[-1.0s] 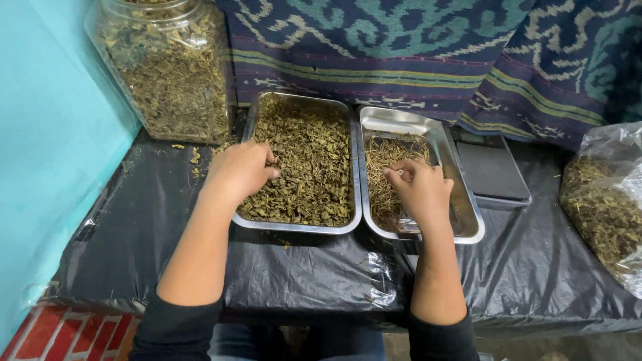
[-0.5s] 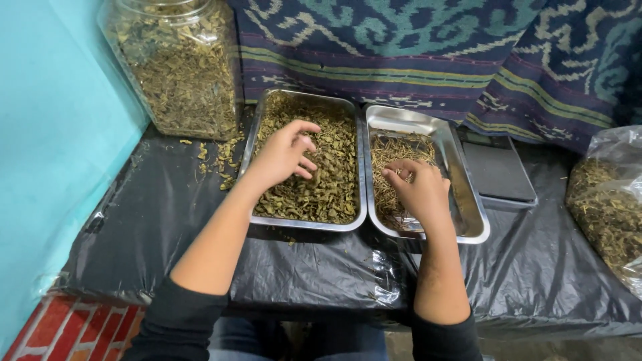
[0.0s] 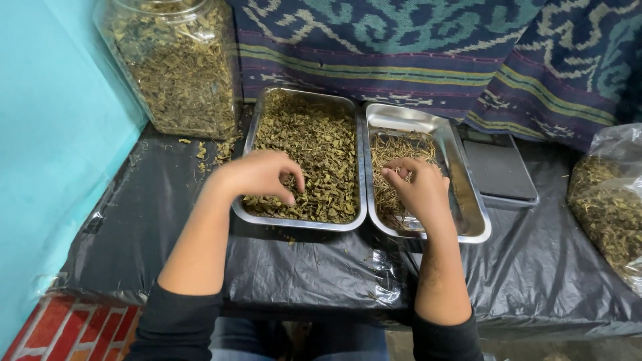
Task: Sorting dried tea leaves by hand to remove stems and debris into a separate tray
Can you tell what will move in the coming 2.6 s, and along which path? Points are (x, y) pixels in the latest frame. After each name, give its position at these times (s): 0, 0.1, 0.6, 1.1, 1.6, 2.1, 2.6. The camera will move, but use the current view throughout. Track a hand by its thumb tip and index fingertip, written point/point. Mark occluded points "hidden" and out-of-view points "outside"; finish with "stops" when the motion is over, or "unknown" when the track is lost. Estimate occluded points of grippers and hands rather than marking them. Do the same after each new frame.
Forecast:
pinch of dried tea leaves: hidden (300, 201) (312, 162) (306, 201) (307, 171) (328, 173) hidden
left hand: (291, 200)/(303, 189) (300, 218)/(300, 199) (310, 172)/(311, 168) (310, 209)/(299, 208) (311, 172)/(308, 179) (329, 165)/(329, 169) (270, 196)/(276, 190)
right hand: (384, 172)/(384, 169) (382, 172)/(383, 170) (383, 171)/(383, 168) (381, 172)/(380, 169) (380, 172)/(380, 169) (350, 179)/(350, 165) (345, 182)/(348, 169)

